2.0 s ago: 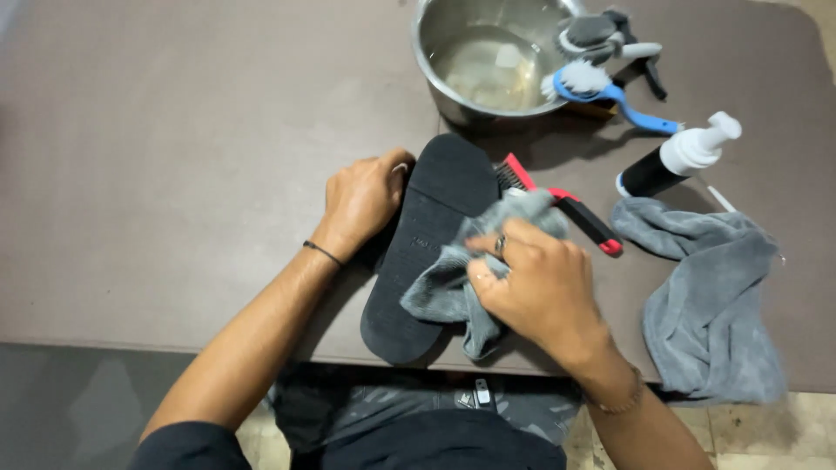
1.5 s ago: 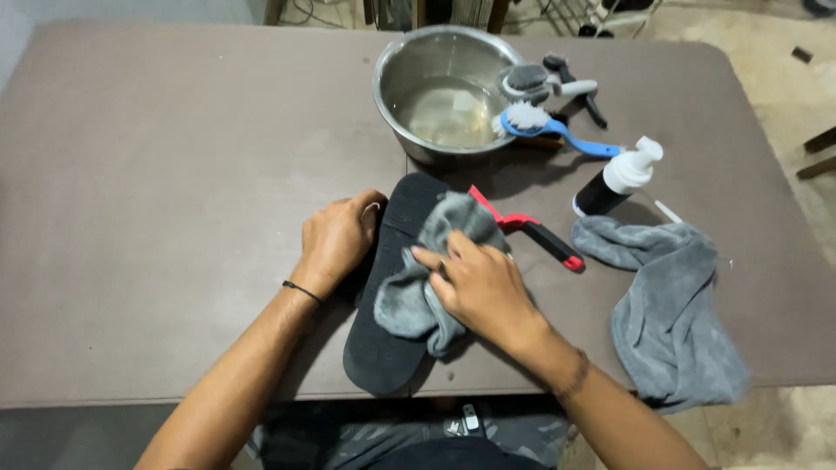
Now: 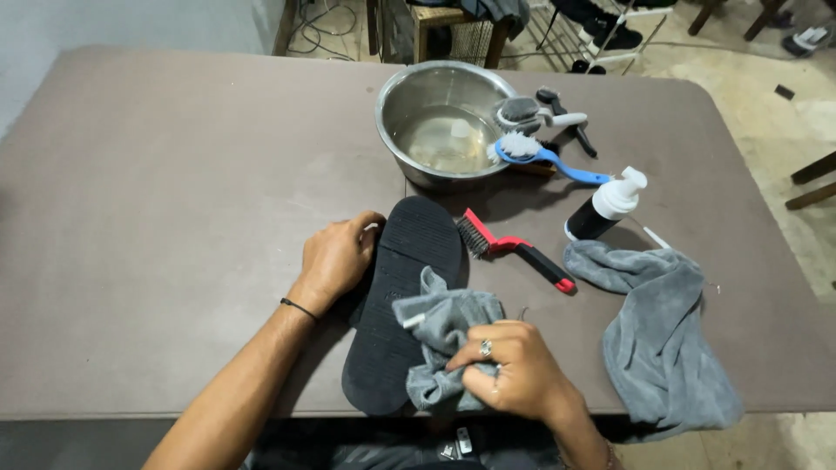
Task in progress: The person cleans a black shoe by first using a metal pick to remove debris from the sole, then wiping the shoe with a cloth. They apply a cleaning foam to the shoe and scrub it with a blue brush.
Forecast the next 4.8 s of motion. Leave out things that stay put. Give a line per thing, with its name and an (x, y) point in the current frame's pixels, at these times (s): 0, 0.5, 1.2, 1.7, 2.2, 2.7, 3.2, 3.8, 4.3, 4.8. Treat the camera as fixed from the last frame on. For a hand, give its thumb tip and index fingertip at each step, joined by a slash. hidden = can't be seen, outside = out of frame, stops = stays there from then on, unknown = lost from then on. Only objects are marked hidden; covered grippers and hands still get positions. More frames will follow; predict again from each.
black slide sandal: (400, 303) (401, 299) (396, 300) (403, 303) (383, 296) (361, 308) (339, 295) (383, 276) (389, 267) (410, 279)
small gray microfiber cloth: (447, 337) (422, 320) (428, 315) (526, 306) (513, 311) (512, 311) (509, 312) (532, 293) (457, 329) (442, 336)
thin metal pick: (512, 325) (490, 315) (502, 319) (591, 345) (564, 345) (556, 345) (554, 345) (544, 339) (534, 332) (515, 341)
left hand: (370, 230)/(381, 223) (369, 231)/(381, 223) (367, 231)/(379, 222) (372, 240)/(335, 245) (377, 270)/(360, 256) (391, 367)/(382, 304) (328, 263)/(329, 270) (356, 267)/(391, 277) (369, 258)/(393, 259) (391, 270)/(403, 250)
right hand: (470, 364)/(450, 370) (408, 359)/(397, 341) (427, 367)/(415, 349) (538, 333)/(549, 296) (525, 331)/(526, 305) (525, 330)/(526, 304) (525, 331)/(526, 305) (568, 308)/(572, 286) (470, 370)/(456, 349) (446, 378)/(432, 362)

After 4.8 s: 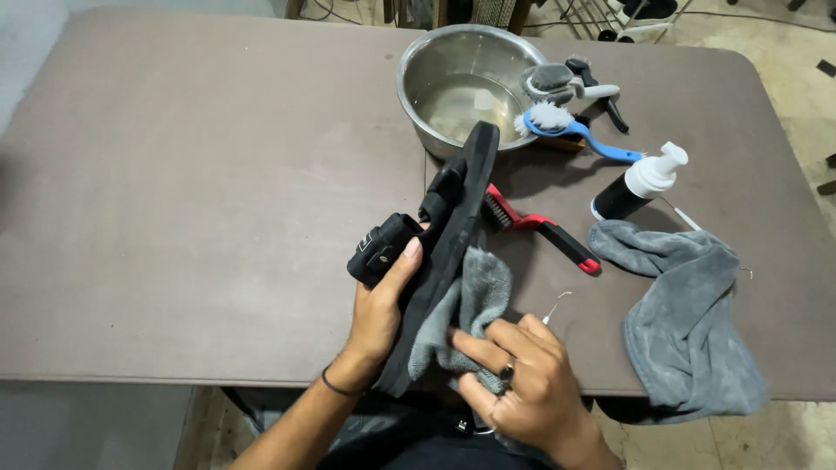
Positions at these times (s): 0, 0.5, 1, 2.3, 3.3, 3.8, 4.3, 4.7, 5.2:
black slide sandal: (435, 255) (424, 271) (394, 260) (407, 267) (415, 272) (409, 269) (411, 270) (407, 270) (402, 266)
small gray microfiber cloth: (468, 313) (507, 302) (496, 300) (527, 296) stops
blue long-handled brush: (580, 131) (580, 131) (580, 131) (580, 131) (579, 133) (566, 130) (542, 120) (535, 127) (499, 117)
thin metal pick: (545, 321) hidden hidden hidden (545, 182) (545, 182) (545, 182) hidden hidden
left hand: (415, 244)/(427, 225) (420, 259)/(421, 234) (387, 240)/(368, 199) (406, 255)/(398, 212) (420, 223)/(440, 198) (419, 218)/(433, 194) (411, 225)/(411, 201) (405, 221)/(399, 204) (397, 208)/(393, 189)
right hand: (468, 356)/(455, 340) (527, 329)/(546, 257) (509, 294)/(524, 240) (529, 196)/(529, 167) (568, 152)/(582, 110) (557, 130)/(548, 104) (547, 131)/(549, 97) (538, 137)/(536, 117) (532, 153)/(520, 128)

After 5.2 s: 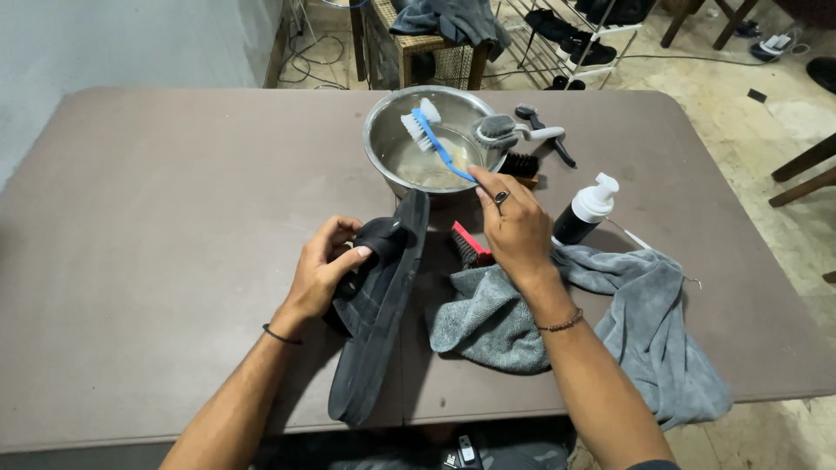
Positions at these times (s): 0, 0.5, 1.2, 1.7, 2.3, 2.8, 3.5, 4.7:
blue long-handled brush: (451, 163) (447, 172) (463, 165) (452, 182) (450, 178) (453, 174) (453, 175) (455, 166)
left hand: (367, 249)/(363, 232) (347, 237)/(345, 225) stops
right hand: (483, 191)/(470, 170) (485, 192)/(488, 174) (490, 181)/(486, 180) (467, 197)/(470, 186) (468, 194)/(462, 187) (466, 224)/(477, 217) (470, 216)/(465, 183) (475, 214)/(469, 174)

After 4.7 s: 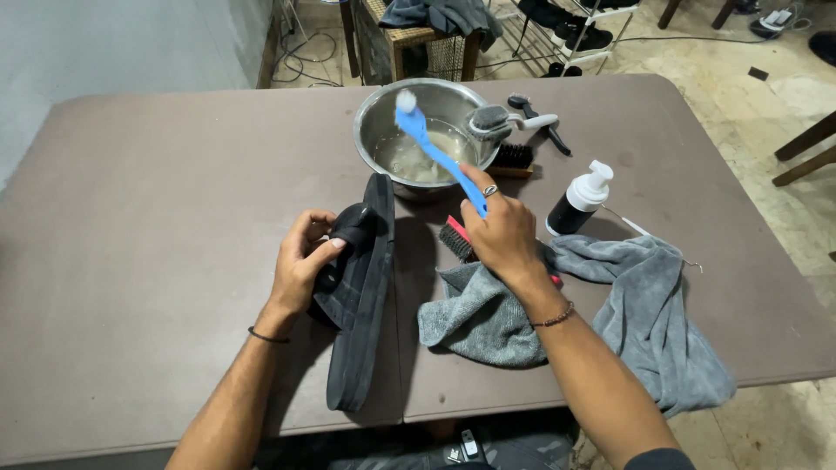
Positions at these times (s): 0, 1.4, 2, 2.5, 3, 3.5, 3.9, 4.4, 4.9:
blue long-handled brush: (444, 159) (441, 166) (450, 158) (432, 172) (442, 168) (447, 164) (457, 166) (476, 143) (481, 178)
right hand: (466, 207)/(459, 167) (466, 204)/(455, 168) (479, 192)/(469, 162) (474, 202)/(477, 190) (471, 199)/(468, 162) (477, 191)/(469, 168) (484, 187)/(480, 170) (506, 170)/(504, 149) (508, 219)/(521, 215)

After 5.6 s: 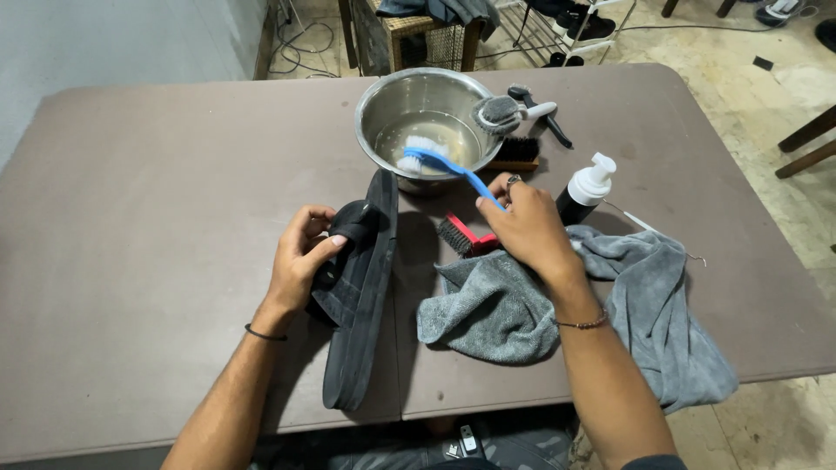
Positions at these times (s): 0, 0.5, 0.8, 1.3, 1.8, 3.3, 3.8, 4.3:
black slide sandal: (359, 287) (359, 288) (358, 288) (358, 288) (360, 288) (358, 308) (352, 303) (352, 303)
blue long-handled brush: (461, 172) (486, 181) (488, 184) (495, 203) stops
black foam bottle with white pump: (585, 191) (585, 191) (585, 191) (585, 191) (575, 195) (445, 228) (443, 227) (436, 230)
left hand: (343, 235)/(337, 217) (343, 236)/(336, 217) (342, 236)/(337, 218) (340, 237)/(337, 223) (338, 236)/(334, 222) (365, 258)/(364, 243) (345, 246)/(350, 234) (340, 245)/(344, 235)
right hand: (483, 203)/(484, 207) (482, 209)/(492, 207) (487, 198)/(499, 182) (590, 147)/(609, 121) (567, 193)/(597, 137) (416, 241)/(425, 182) (416, 240)/(433, 172) (414, 253)/(422, 171)

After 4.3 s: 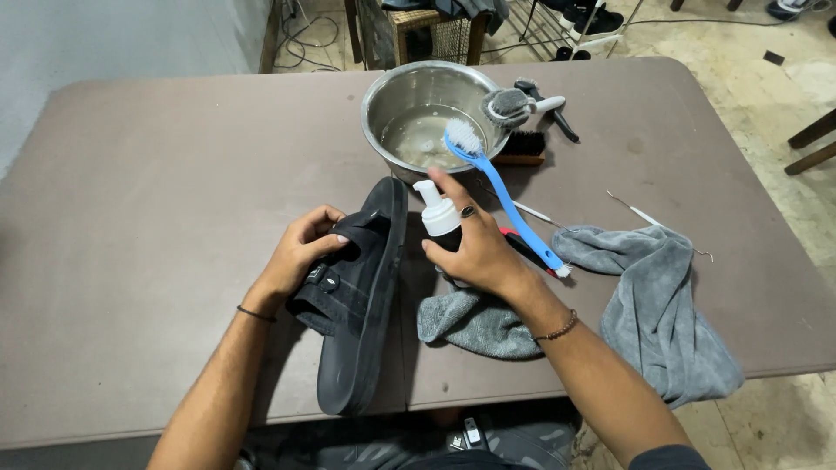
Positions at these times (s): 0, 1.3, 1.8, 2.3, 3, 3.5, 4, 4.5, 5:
right hand: (420, 246)/(428, 163) (416, 257)/(406, 180) stops

